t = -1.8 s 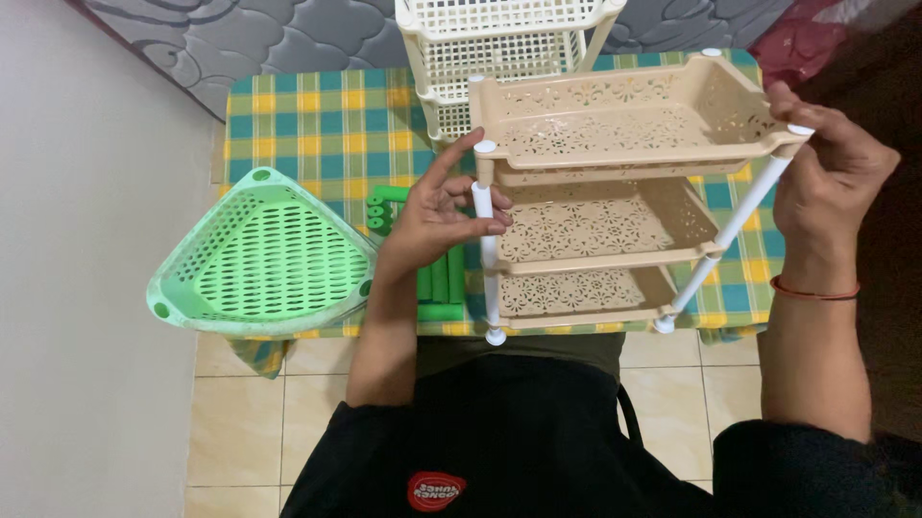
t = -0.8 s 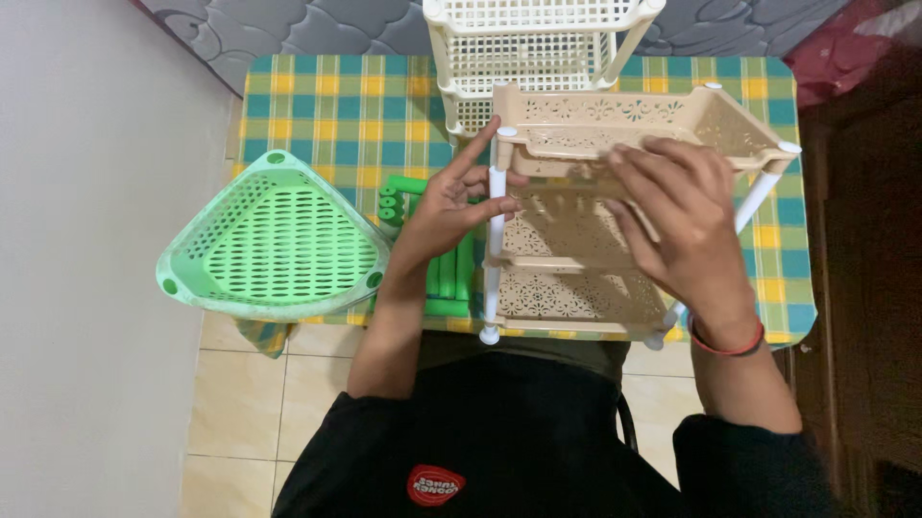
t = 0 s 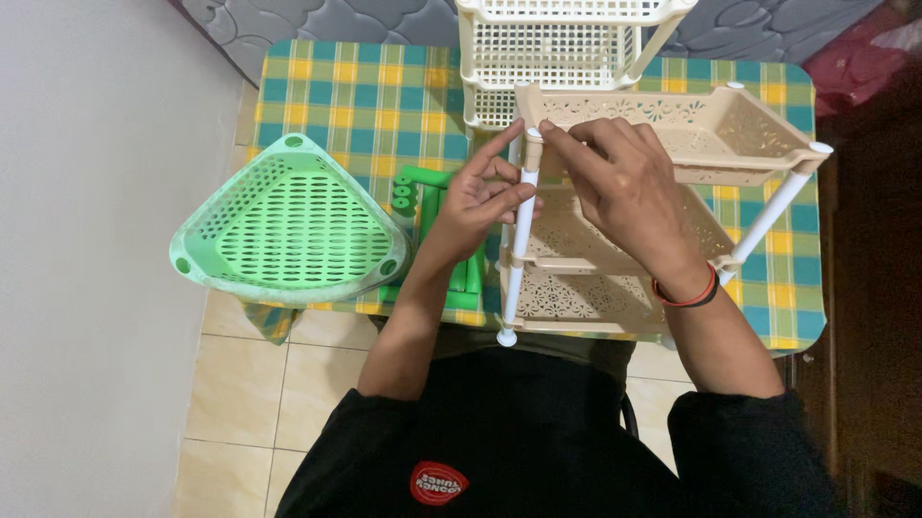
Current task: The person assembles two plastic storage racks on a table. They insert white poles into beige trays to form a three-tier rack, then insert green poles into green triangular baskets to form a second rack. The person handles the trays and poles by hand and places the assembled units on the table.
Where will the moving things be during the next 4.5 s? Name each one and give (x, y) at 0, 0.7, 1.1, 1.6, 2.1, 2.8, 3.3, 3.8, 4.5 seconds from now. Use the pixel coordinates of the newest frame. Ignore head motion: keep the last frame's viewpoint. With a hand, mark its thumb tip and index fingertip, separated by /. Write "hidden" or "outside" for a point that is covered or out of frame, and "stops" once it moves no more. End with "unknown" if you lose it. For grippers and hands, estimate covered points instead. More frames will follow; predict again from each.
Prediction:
beige three-tier rack with white poles: (634, 216) (642, 220) (645, 221) (661, 224) (658, 237) (689, 255) (700, 247) (702, 225) (720, 203)
left hand: (527, 191)/(518, 123) (536, 188)/(540, 135) (533, 200)/(521, 134) (542, 205)/(543, 166) (567, 236)/(581, 214) (619, 264)/(619, 245) (616, 258)/(620, 242) (593, 226)/(598, 214) (651, 327)/(637, 227)
right hand: (570, 166)/(543, 124) (551, 189)/(548, 148) (590, 190)/(588, 146) (704, 191)/(699, 178) (815, 174)/(820, 154) (768, 293)/(834, 239) (850, 270)/(852, 236) (829, 238)/(797, 219) (812, 237)/(787, 231)

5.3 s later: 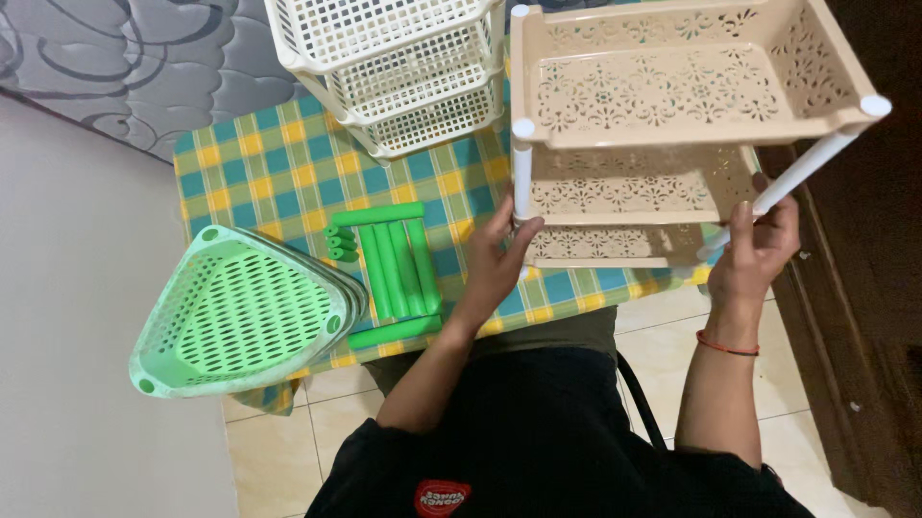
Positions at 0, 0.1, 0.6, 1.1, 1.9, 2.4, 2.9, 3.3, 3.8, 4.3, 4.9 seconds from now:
beige three-tier rack with white poles: (648, 155) (648, 147) (640, 148) (621, 148) (617, 152) (654, 178) (653, 132) (663, 129) (665, 85) (663, 10) outside
left hand: (538, 224)/(521, 184) (542, 208)/(521, 166) (543, 153)/(528, 138) (532, 165)/(522, 142) (521, 173)/(507, 136) (521, 163)/(515, 132) (526, 154)/(518, 114) (516, 142)/(524, 109) (520, 108)/(524, 85) (547, 66)/(536, 16) (556, 47)/(540, 3)
right hand: (741, 202)/(759, 183) (745, 189)/(768, 170) (735, 145)/(754, 105) (744, 140)/(737, 121) (686, 161)/(706, 125) (785, 119)/(760, 109) (754, 142)/(773, 109) (761, 155)/(794, 108) (810, 102)/(798, 111) outside outside

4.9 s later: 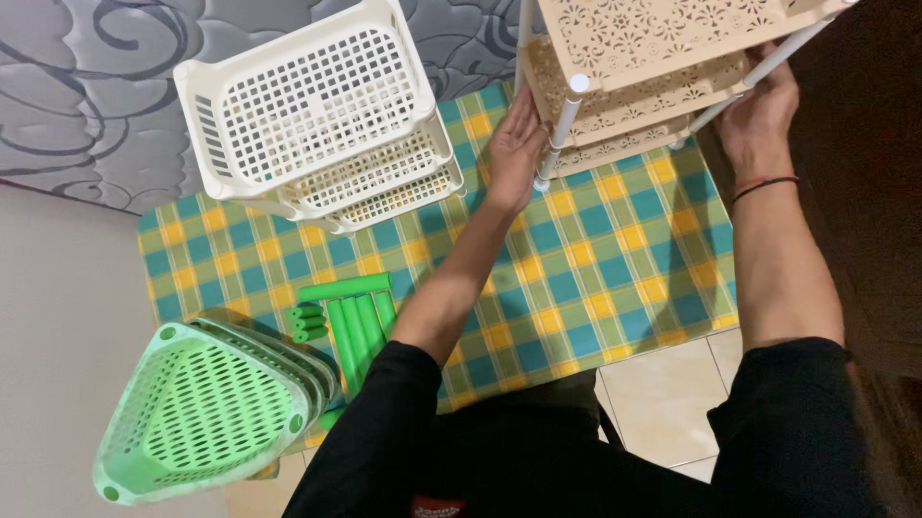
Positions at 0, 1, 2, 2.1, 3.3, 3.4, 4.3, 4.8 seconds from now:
beige three-tier rack with white poles: (648, 75) (524, 155) stops
white lattice three-tier rack: (334, 141) (334, 141) (351, 153) (332, 161) (138, 267) (135, 268) (136, 286) (136, 286)
green triangular basket: (199, 411) (199, 411) (199, 411) (199, 411) (199, 411) (199, 411) (199, 411) (208, 448)
left hand: (546, 129)/(527, 85) (324, 220)/(283, 218) (314, 198)/(311, 182) (297, 204)/(297, 189) (114, 312)/(111, 293) (112, 314)/(109, 295) (128, 390)/(74, 378) outside
right hand: (772, 51)/(747, 26) (464, 169)/(480, 123) (429, 157)/(424, 135) (414, 162)/(407, 140) (214, 269)/(213, 229) (215, 270)/(213, 229) (242, 288)/(240, 247) (296, 401)/(284, 371)

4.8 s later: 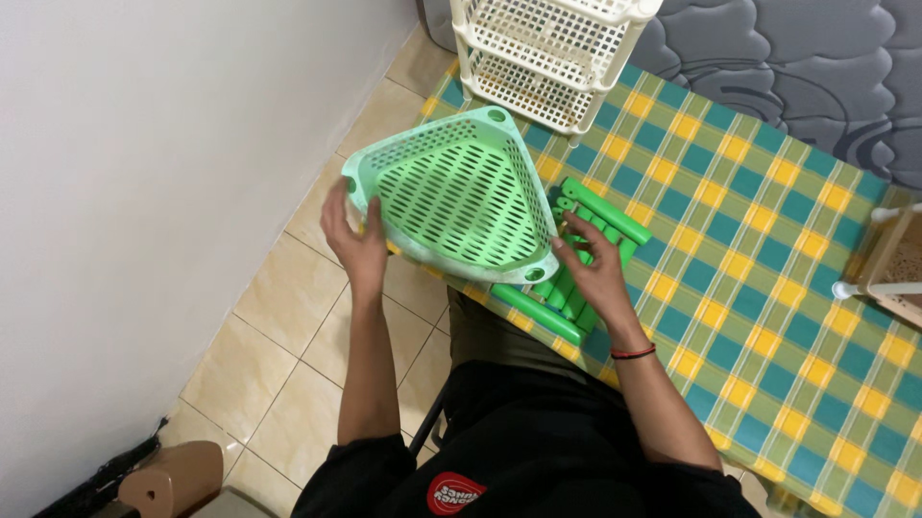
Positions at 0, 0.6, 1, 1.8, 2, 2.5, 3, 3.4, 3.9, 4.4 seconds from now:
green triangular basket: (458, 201) (450, 192) (453, 201) (759, 284) (763, 292) (781, 314) (770, 335) (765, 334) (779, 340) (843, 364)
left hand: (375, 201)/(344, 181) (357, 195)/(329, 175) (350, 209)/(316, 184) (613, 283)/(588, 214) (625, 286)/(600, 217) (626, 303)/(606, 222) (638, 298)/(618, 222) (634, 299)/(612, 222) (627, 299)/(604, 224) (746, 377)/(774, 297)
right hand: (554, 241)/(564, 212) (535, 259)/(551, 226) (552, 267)/(567, 230) (868, 394)/(882, 366) (847, 401)/(890, 373) (810, 450)/(909, 392) (875, 420)/(905, 396) (888, 414)/(905, 389) (902, 436)/outside (902, 436)/outside

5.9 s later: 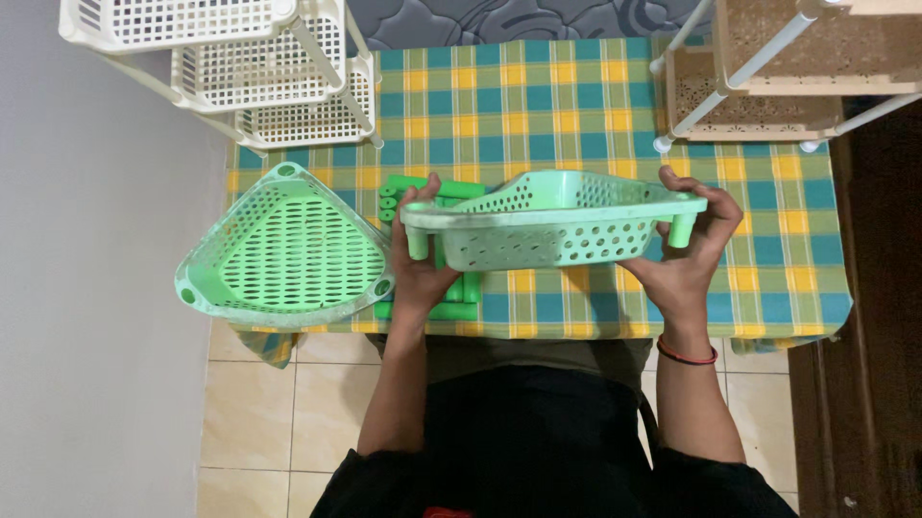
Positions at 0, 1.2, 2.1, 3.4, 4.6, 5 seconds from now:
green triangular basket: (550, 223) (547, 224) (554, 231) (547, 242) (552, 221) (572, 219)
left hand: (481, 254)/(413, 188) (494, 259)/(481, 221) (478, 267)/(431, 205) (481, 265)/(431, 219) (476, 245)/(445, 220) (383, 250)/(439, 205)
right hand: (606, 247)/(694, 190) (605, 242)/(685, 181) (624, 249)/(699, 204) (608, 256)/(700, 185) (669, 209)/(694, 183) (704, 234)/(739, 173)

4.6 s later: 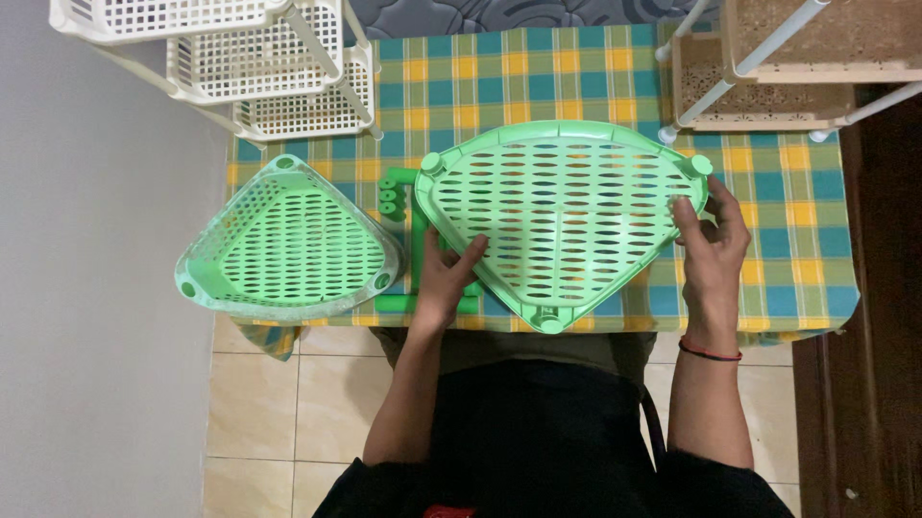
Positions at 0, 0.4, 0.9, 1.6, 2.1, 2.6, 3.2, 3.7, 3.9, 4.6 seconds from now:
green triangular basket: (559, 216) (580, 214) (579, 219) (640, 251) (605, 230) (600, 237) (582, 241) (572, 243) (551, 243) (551, 243)
left hand: (481, 239)/(451, 213) (388, 244)/(445, 199) (430, 230)/(454, 201) (480, 302)/(488, 241) (496, 244)/(506, 244) (531, 246)/(512, 232) (524, 254)/(499, 242) (507, 257)/(478, 237) (463, 264)/(445, 240) (383, 215)/(364, 212)
right hand: (679, 205)/(706, 178) (716, 231)/(754, 169) (760, 258)/(755, 203) (750, 274)/(824, 200) (702, 215)/(742, 184) (689, 224)/(718, 218) (673, 224)/(692, 220) (648, 234)/(703, 221) (561, 234)/(569, 218) (400, 223)/(396, 213)

